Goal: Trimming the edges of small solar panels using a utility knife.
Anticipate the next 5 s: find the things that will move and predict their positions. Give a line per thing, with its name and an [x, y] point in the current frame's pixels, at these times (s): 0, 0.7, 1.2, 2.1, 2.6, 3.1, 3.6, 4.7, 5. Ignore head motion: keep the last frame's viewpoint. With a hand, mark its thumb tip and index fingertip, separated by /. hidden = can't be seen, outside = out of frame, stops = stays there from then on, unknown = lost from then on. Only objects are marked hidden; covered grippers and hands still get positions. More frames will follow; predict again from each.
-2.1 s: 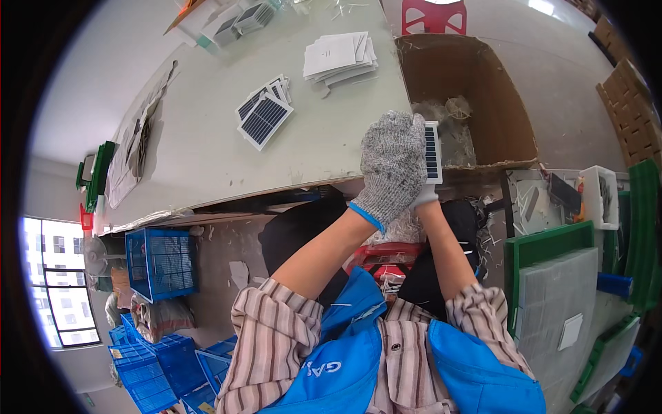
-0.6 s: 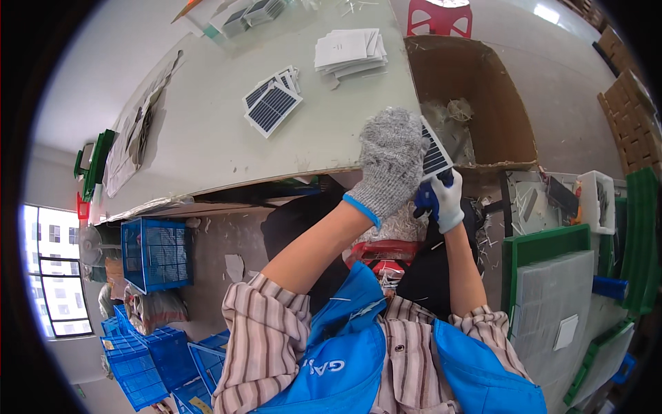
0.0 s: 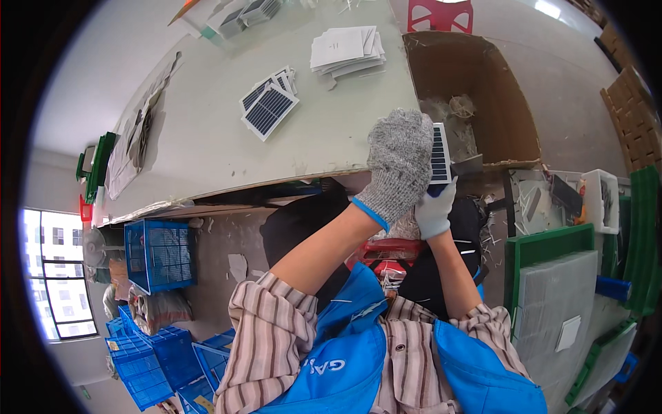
utility knife: [459, 171] [441, 190] [460, 188] [498, 186] [475, 185] [450, 177] [451, 190] [446, 173] [452, 154]
small solar panel: [434, 153] [432, 157] [440, 151] [350, 38] [340, 44] stops
small solar panel: [269, 112] [269, 112] [269, 112] [269, 112] [264, 105] [428, 148] stops
left hand: [424, 145]/[425, 118] [428, 149]/[437, 129] [432, 146]/[432, 117] [352, 39]/[350, 30] [282, 119]/[273, 101] [424, 136]/[423, 118] [421, 129]/[422, 111] [420, 137]/[419, 115] [419, 133]/[420, 117]
right hand: [420, 171]/[432, 155] [418, 191]/[416, 189] [432, 148]/[425, 128] [470, 194]/[462, 196] [449, 200]/[442, 199] [428, 178]/[429, 175] [416, 201]/[421, 190] [418, 187]/[421, 185] [430, 160]/[428, 159]

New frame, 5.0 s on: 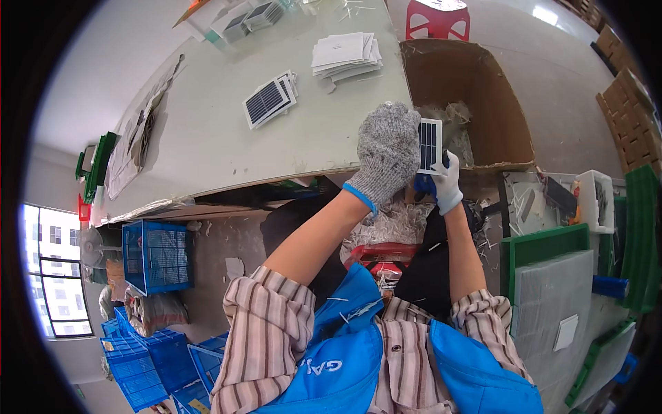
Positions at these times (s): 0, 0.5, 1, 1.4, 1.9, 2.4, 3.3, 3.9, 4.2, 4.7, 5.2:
utility knife: [446, 155] [447, 169] [458, 140] [471, 153] [466, 181] [460, 184] [452, 155] [453, 154] [444, 109] [410, 212] [446, 202]
small solar panel: [423, 146] [424, 148] [426, 154] [431, 150] [431, 152] [429, 154] [429, 153] [433, 150] [434, 158] [425, 153] [434, 155]
left hand: [414, 134]/[414, 119] [415, 133]/[417, 116] [418, 138]/[422, 122] [421, 135]/[424, 118] [422, 136]/[425, 121] [420, 140]/[424, 123] [422, 140]/[424, 123] [428, 140]/[426, 116] [437, 147]/[430, 125] [415, 139]/[419, 122] [429, 140]/[430, 121]
right hand: [425, 161]/[422, 160] [417, 185]/[429, 167] [439, 148]/[434, 144] [450, 175]/[452, 174] [458, 198]/[464, 196] [456, 203]/[464, 199] [427, 172]/[424, 168] [420, 157]/[435, 141] [443, 132]/[419, 128] [396, 214]/[396, 205] [414, 139]/[415, 135]

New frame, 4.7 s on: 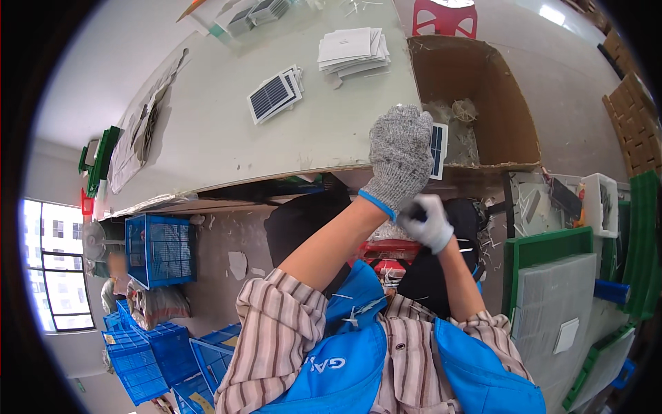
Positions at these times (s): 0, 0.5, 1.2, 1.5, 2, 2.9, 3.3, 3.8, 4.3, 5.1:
utility knife: [416, 211] [453, 202] [507, 188] [507, 197] [484, 184] [452, 172] [459, 167] [455, 166] [451, 165] [447, 112]
small solar panel: [432, 151] [442, 154] [359, 39] [348, 42] stops
small solar panel: [271, 97] [271, 97] [271, 97] [271, 97] [280, 95] [410, 140] [441, 146] [443, 144] [431, 146] [432, 152]
left hand: [423, 137]/[427, 120] [437, 139]/[439, 119] [358, 34]/[361, 24] [340, 83]/[326, 46] [294, 113]/[287, 94] [409, 166]/[419, 151] [434, 134]/[437, 119] [438, 131]/[437, 112] [425, 145]/[430, 121] [433, 140]/[427, 121]
right hand: [402, 212]/[402, 203] [421, 136]/[422, 133] [481, 194]/[470, 191] [482, 201]/[474, 202] [458, 199]/[453, 197] [438, 171]/[434, 167] [434, 166]/[433, 165] [432, 148]/[435, 135] [426, 167]/[425, 167] [447, 140]/[428, 130]

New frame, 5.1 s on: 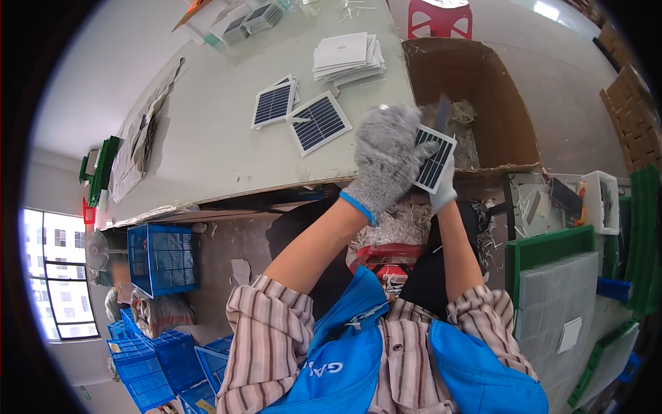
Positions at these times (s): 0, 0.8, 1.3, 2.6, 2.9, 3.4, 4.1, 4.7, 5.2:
utility knife: [443, 116] [448, 153] [449, 176] [451, 138] [467, 180] [501, 188] [445, 174] [449, 179] [439, 177]
small solar panel: [428, 158] [431, 152] [426, 163] [425, 162] [417, 177] [335, 48] [340, 52] stops
small solar panel: [319, 122] [319, 122] [319, 122] [319, 122] [319, 122] [319, 122] [422, 161] [425, 158] [417, 157]
left hand: [428, 146]/[422, 127] [423, 142]/[424, 121] [424, 153]/[426, 131] [419, 143]/[427, 127] [421, 152]/[422, 133] [353, 71]/[350, 60] [412, 143]/[415, 128] [424, 141]/[418, 121] [412, 145]/[400, 124]
right hand: [443, 145]/[423, 136] [423, 155]/[425, 142] [426, 176]/[423, 175] [428, 146]/[431, 139] [449, 182]/[449, 169] [469, 198]/[465, 193] [422, 182]/[420, 177] [420, 194]/[430, 177] [421, 171]/[417, 167]

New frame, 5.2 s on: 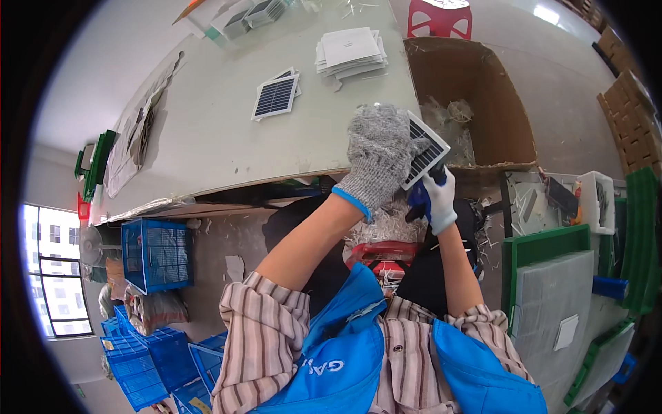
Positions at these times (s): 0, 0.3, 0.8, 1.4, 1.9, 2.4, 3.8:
utility knife: [440, 173] [445, 172] [451, 147] [455, 122] [457, 140] [455, 162] [444, 116]
small solar panel: [419, 150] [425, 152] [432, 148] [429, 159] [415, 152] [422, 145] [434, 155]
left hand: [413, 139]/[402, 119] [418, 140]/[427, 123] [426, 138]/[419, 122] [429, 141]/[428, 129] [426, 154]/[402, 126] [416, 136]/[413, 117] [426, 136]/[431, 116]
right hand: [422, 166]/[418, 162] [419, 175]/[415, 173] [416, 151]/[432, 135] [430, 136]/[434, 130] [441, 155]/[448, 151] [431, 173]/[431, 172] [410, 139]/[426, 119]

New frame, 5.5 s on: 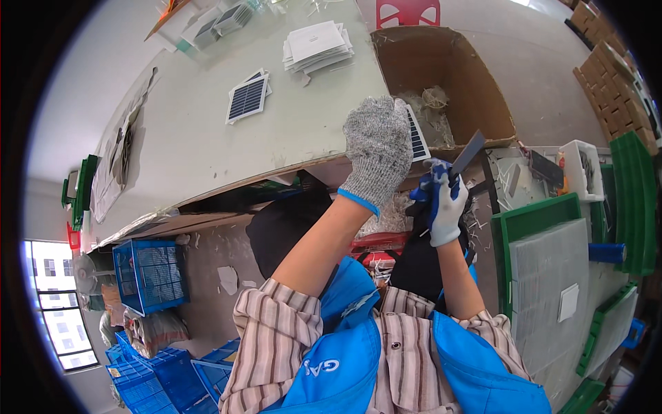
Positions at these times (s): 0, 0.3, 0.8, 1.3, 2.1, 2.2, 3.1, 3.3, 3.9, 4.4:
utility knife: [464, 158] [481, 167] [450, 156] [422, 146] [429, 160] [430, 150] [427, 111] [450, 112] [485, 169] [428, 210]
small solar panel: [411, 136] [401, 145] [396, 146] [388, 138] [403, 132] [404, 135] [403, 137] [400, 140] [315, 39] [320, 39]
left hand: [404, 122]/[401, 106] [400, 130]/[401, 112] [391, 129]/[395, 114] [384, 131]/[372, 110] [392, 123]/[397, 100] [392, 126]/[393, 103] [393, 127]/[401, 105] [393, 115]/[397, 90] [315, 71]/[310, 49] [256, 105]/[257, 89]
right hand: [434, 172]/[432, 165] [439, 175]/[439, 169] [431, 156]/[436, 140] [399, 167]/[400, 166] [392, 180]/[407, 160] [394, 161]/[413, 142] [405, 128]/[404, 123] [418, 133]/[418, 125] [450, 179]/[449, 173] [411, 229]/[408, 232]

